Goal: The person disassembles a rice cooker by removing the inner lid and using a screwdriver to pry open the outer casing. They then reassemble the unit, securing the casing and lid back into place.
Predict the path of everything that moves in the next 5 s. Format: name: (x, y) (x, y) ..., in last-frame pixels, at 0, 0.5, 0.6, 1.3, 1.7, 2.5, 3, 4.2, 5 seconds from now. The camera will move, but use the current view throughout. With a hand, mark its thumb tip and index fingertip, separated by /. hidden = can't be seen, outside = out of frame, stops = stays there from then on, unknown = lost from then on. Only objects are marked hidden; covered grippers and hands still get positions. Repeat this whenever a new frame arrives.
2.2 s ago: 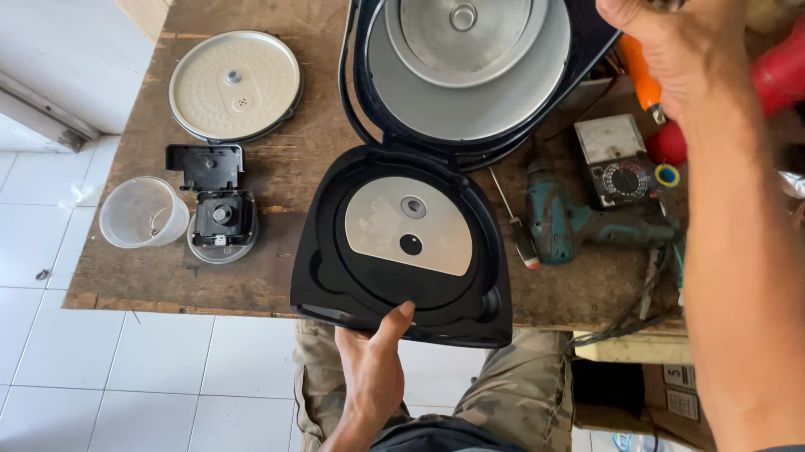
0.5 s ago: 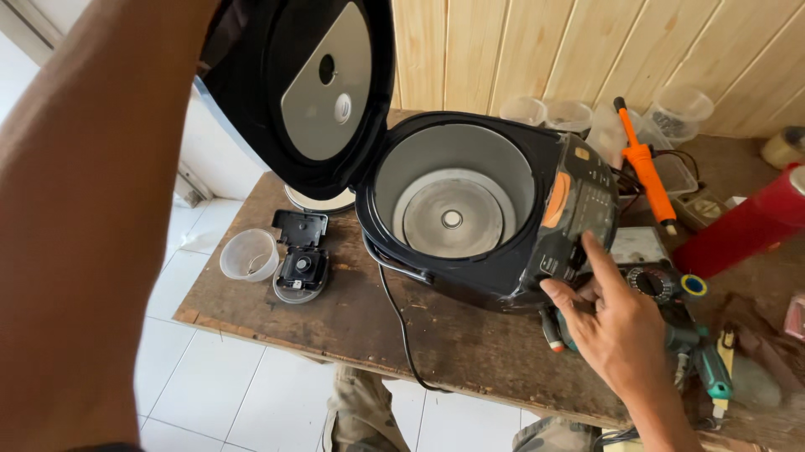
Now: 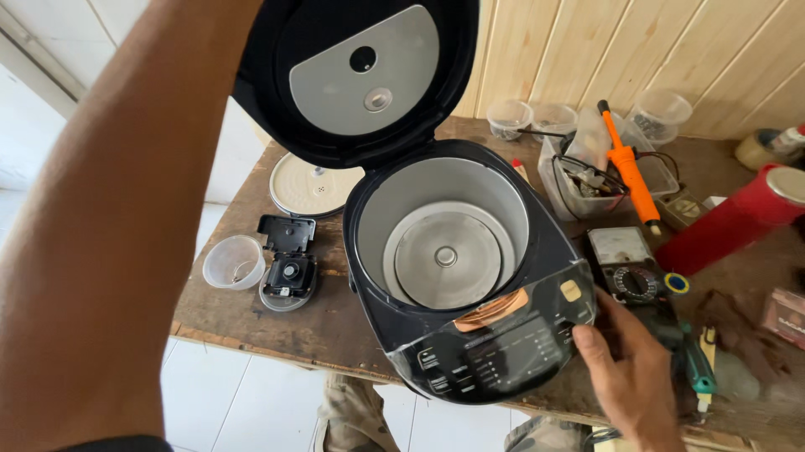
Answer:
dark blue rice cooker: (440, 232) (464, 231) (462, 225) (457, 225) (438, 222) (414, 221) (408, 224) (412, 221) (425, 213)
flat metal pry tool: hidden hidden hidden hidden hidden (360, 65) hidden (364, 36) (411, 51)
right hand: (586, 329)/(589, 287) (606, 334)/(595, 308) (608, 330)/(605, 308) (600, 343)/(617, 302) (588, 220)/(575, 186) (376, 77)/(352, 66) (382, 87)/(359, 56) (392, 43)/(384, 45) (433, 65)/(408, 42)

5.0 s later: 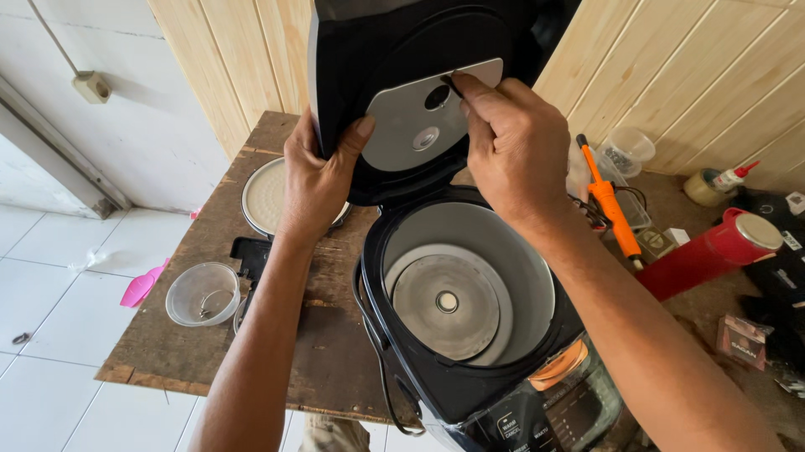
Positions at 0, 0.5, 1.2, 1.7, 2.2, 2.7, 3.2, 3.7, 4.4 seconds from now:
dark blue rice cooker: (459, 257) (454, 257) (465, 254) (463, 239) (458, 238) (458, 236) (462, 240) (484, 252) (473, 251)
flat metal pry tool: (453, 85) (486, 88) (535, 93) (576, 27) (547, 30) (520, 33) (493, 37) (590, 130) (524, 135)
left hand: (368, 122)/(352, 137) (367, 121)/(356, 128) (362, 118)/(348, 133) (357, 117)/(347, 134) (357, 115)/(354, 120) (356, 115)/(347, 112) (348, 70)/(318, 32) (376, 82)/(355, 64) (364, 94)/(348, 83)
right hand: (474, 102)/(451, 76) (457, 103)/(447, 70) (499, 90)/(515, 59) (519, 10)/outside unknown

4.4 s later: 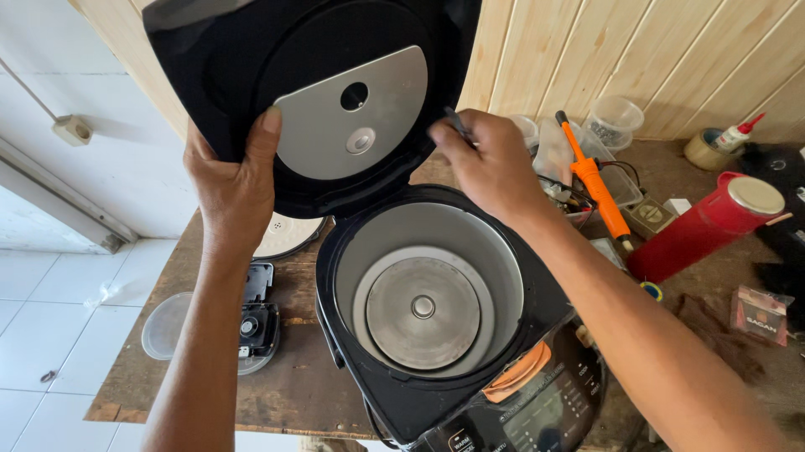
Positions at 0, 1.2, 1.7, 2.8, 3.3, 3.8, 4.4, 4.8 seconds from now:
dark blue rice cooker: (415, 257) (388, 258) (393, 255) (405, 265) (415, 274) (420, 274) (424, 270) (409, 258)
flat metal pry tool: (459, 126) hidden hidden (453, 100) (663, 337) hidden hidden hidden
left hand: (266, 109)/(248, 98) (269, 118)/(252, 100) (269, 117)/(247, 93) (283, 130)/(262, 115) (329, 213)/(310, 190) (330, 209)/(327, 209) (332, 205)/(344, 193) (309, 225)/(315, 227)
right hand: (438, 131)/(436, 144) (356, 105)/(373, 123) (376, 107)/(394, 70) (425, 124)/(415, 121) (608, 328)/(598, 311) (609, 400)/(617, 363) (539, 447)/(592, 393) (589, 350)/(579, 337)

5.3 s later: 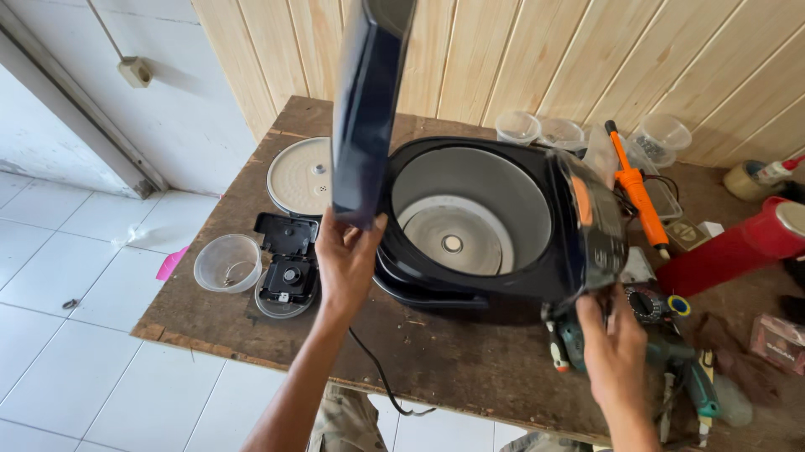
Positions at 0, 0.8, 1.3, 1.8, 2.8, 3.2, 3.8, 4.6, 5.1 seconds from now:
dark blue rice cooker: (459, 213) (443, 176) (487, 194) (531, 198) (517, 200) (509, 197) (506, 201) (502, 208) (499, 208)
flat metal pry tool: hidden (536, 283) (681, 291) (713, 289) (676, 239) (666, 218) (596, 239) (506, 265) hidden
left hand: (381, 219)/(367, 208) (417, 297)/(389, 260) (483, 351)/(432, 281) (382, 119)/(370, 96) (486, 233)/(384, 156) (484, 214)/(394, 148) (476, 210)/(407, 151) (459, 214)/(429, 180) (461, 209)/(429, 188)
right hand: (587, 298)/(596, 273) (482, 268)/(503, 217) (611, 261)/(608, 225) (675, 251)/(656, 199) (640, 198)/(658, 231) (644, 217)/(646, 192) (587, 246)/(579, 220) (537, 275)/(511, 265) (544, 273)/(523, 268)

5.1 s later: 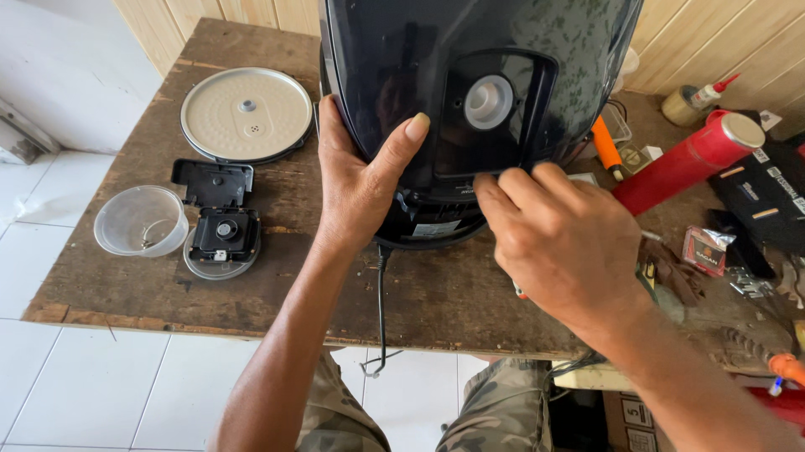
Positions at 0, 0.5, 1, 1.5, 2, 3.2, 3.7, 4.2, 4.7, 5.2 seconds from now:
dark blue rice cooker: (463, 119) (467, 118) (455, 115) (460, 125) (454, 122) (463, 117) (454, 120) (448, 112) (437, 111) (453, 112)
flat metal pry tool: hidden hidden hidden hidden (579, 278) (505, 177) (502, 173) (500, 169) (498, 164) (489, 188)
left hand: (419, 121)/(377, 101) (425, 126)/(374, 118) (418, 114)/(376, 109) (427, 121)/(373, 122) (424, 114)/(378, 112) (439, 117)/(388, 110) (428, 116)/(389, 107) (421, 107)/(379, 107) (422, 106)/(381, 112) (432, 132)/(383, 110)
right hand: (515, 194)/(491, 190) (502, 213)/(484, 193) (496, 212)/(477, 174) (491, 185)/(487, 204) (495, 196)/(482, 174) (536, 191)/(511, 181) (525, 184)/(514, 216) (522, 182)/(510, 168) (522, 181)/(510, 165) (503, 194)/(487, 188)

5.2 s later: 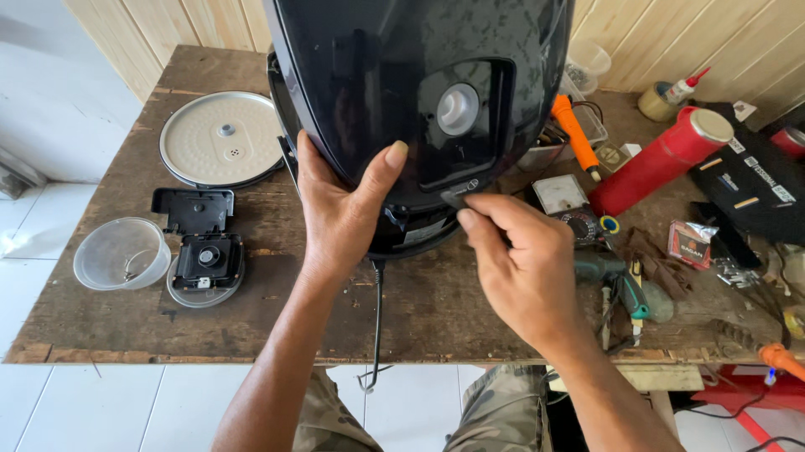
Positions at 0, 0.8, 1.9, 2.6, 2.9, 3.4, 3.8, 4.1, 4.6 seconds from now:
dark blue rice cooker: (415, 128) (422, 134) (402, 106) (406, 128) (399, 135) (394, 147) (378, 145) (375, 146) (386, 104)
flat metal pry tool: (457, 201) hidden (465, 200) (422, 221) (410, 207) hidden hidden hidden hidden
left hand: (395, 149)/(347, 130) (400, 159)/(350, 131) (395, 172)/(362, 148) (321, 126)/(340, 134) (313, 122)/(337, 134) (319, 125)/(334, 148) (325, 121)/(338, 152) (322, 123)/(333, 150) (355, 138)/(354, 119)
right hand: (470, 206)/(454, 201) (455, 212)/(430, 186) (466, 207)/(455, 197) (442, 243)/(429, 219) (433, 225)/(420, 212) (439, 225)/(418, 202) (432, 206)/(429, 221) (464, 193)/(461, 199) (444, 206)/(432, 202)

